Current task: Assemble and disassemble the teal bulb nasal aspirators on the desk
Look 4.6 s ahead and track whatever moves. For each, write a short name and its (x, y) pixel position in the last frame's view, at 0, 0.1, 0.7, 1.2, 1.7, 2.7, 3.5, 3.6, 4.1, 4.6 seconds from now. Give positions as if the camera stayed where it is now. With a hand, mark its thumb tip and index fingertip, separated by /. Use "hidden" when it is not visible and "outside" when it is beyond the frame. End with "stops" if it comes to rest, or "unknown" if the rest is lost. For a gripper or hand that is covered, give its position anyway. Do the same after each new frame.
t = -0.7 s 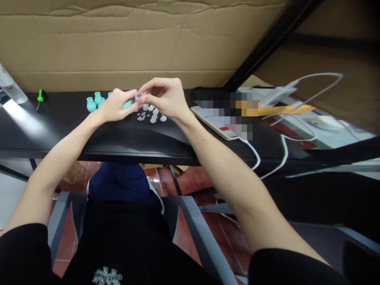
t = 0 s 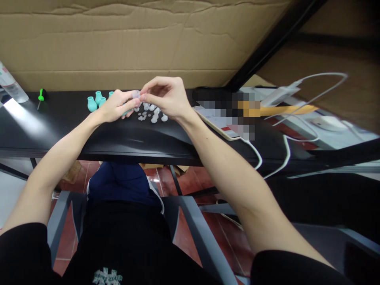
translucent aspirator nozzle cap: (137, 95) (136, 95) (136, 94) (136, 95) (124, 82) (132, 96) (133, 96) (134, 97) (155, 81) (159, 82)
left hand: (142, 101)/(134, 111) (141, 102)/(134, 111) (142, 99)/(134, 111) (140, 103)/(133, 113) (130, 86)/(125, 100) (134, 103)/(122, 106) (133, 104)/(123, 106) (134, 105)/(124, 107) (135, 100)/(142, 97) (130, 118)/(129, 112)
right hand: (132, 104)/(139, 97) (133, 104)/(140, 97) (130, 105)/(139, 95) (129, 100)/(139, 99) (143, 88)/(145, 92) (138, 114)/(141, 114) (136, 93)/(136, 98) (133, 98)/(133, 98) (153, 69)/(151, 79) (156, 67)/(156, 76)

